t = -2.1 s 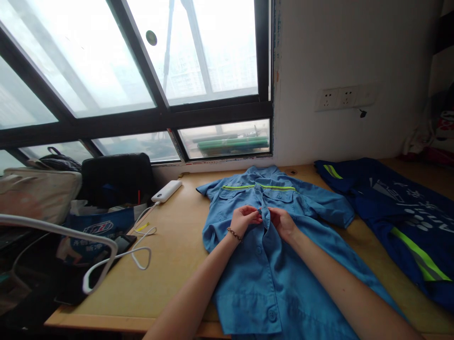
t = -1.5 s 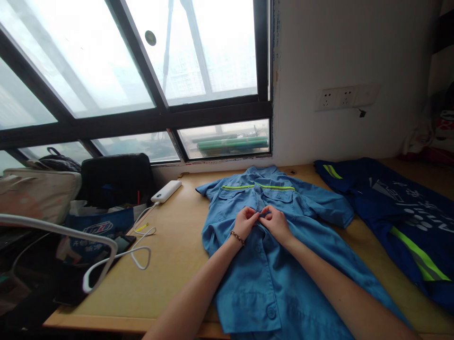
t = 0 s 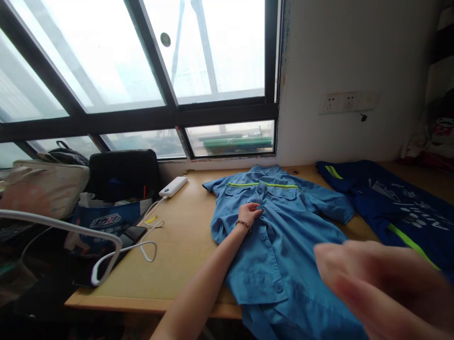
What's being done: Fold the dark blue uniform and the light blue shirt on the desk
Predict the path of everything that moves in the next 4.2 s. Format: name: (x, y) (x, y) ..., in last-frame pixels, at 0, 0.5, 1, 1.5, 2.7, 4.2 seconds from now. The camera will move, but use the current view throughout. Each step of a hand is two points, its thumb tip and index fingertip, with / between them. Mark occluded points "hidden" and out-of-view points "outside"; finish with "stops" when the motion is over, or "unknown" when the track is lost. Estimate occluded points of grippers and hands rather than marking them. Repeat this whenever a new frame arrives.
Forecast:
light blue shirt: (277, 236) (280, 228) (280, 223) (278, 221) stops
left hand: (264, 211)/(261, 207) (260, 205)/(260, 202) (265, 210)/(261, 205) (260, 226)/(260, 224) (260, 227)/(261, 225) (265, 216)/(262, 215)
right hand: (301, 259)/(299, 275) (276, 224)/(275, 208) (279, 205)/(275, 197) (267, 227)/(267, 224) (266, 249)/(271, 244) (272, 212)/(268, 214)

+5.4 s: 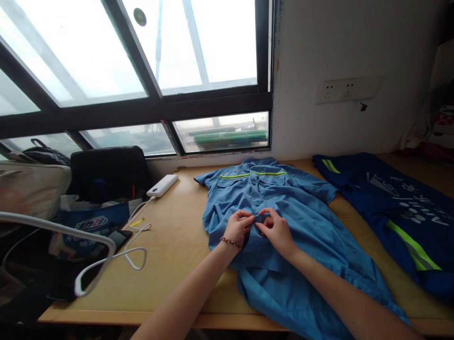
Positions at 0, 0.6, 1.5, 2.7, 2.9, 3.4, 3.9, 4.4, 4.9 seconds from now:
left hand: (256, 218)/(248, 216) (258, 222)/(249, 215) (253, 216)/(248, 209) (270, 242)/(267, 238) (265, 229)/(261, 230) (261, 224)/(257, 219) (262, 224)/(257, 222) (261, 220)/(255, 222) (258, 220)/(250, 214)
right hand: (258, 224)/(259, 216) (260, 218)/(262, 222) (259, 223)/(262, 227) (272, 206)/(269, 205) (264, 214)/(261, 216) (263, 217)/(259, 218) (261, 221)/(261, 222) (260, 225)/(262, 227) (258, 219)/(262, 224)

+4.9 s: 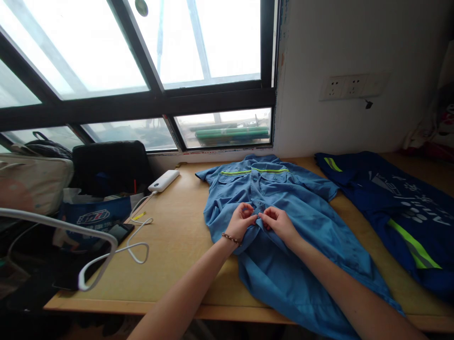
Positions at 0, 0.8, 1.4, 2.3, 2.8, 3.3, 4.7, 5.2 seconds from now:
light blue shirt: (274, 217) (274, 221) (278, 227) (282, 244) (274, 243) (269, 243) (266, 236) (266, 235)
left hand: (260, 215)/(251, 210) (253, 207)/(253, 201) (245, 253)/(248, 248) (199, 266)/(202, 248) unknown
right hand: (260, 215)/(264, 219) (273, 202)/(274, 211) (352, 286)/(337, 269) unknown

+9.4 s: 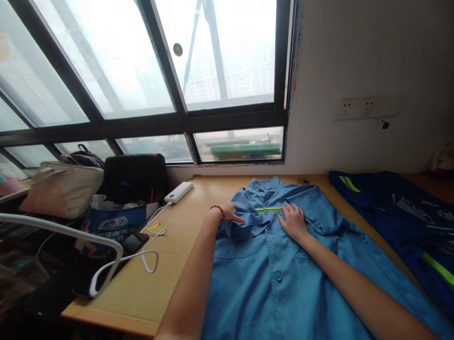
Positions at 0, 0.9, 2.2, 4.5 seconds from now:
light blue shirt: (279, 257) (277, 257) (277, 257) (275, 232)
left hand: (241, 221)/(238, 212) (222, 207)/(221, 208) (240, 196)/(241, 195) unknown
right hand: (279, 216)/(280, 208) (235, 191)/(238, 193) (316, 216)/(315, 205) (329, 156)/(326, 158)

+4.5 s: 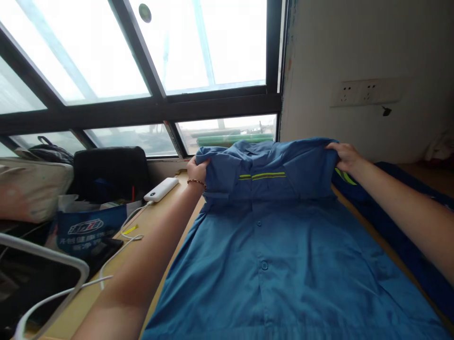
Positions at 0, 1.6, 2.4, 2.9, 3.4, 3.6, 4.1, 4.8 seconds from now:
light blue shirt: (267, 231) (281, 316) (286, 317) (275, 254) (278, 261) (278, 252) (275, 247) (275, 247)
right hand: (326, 147)/(323, 149) outside unknown

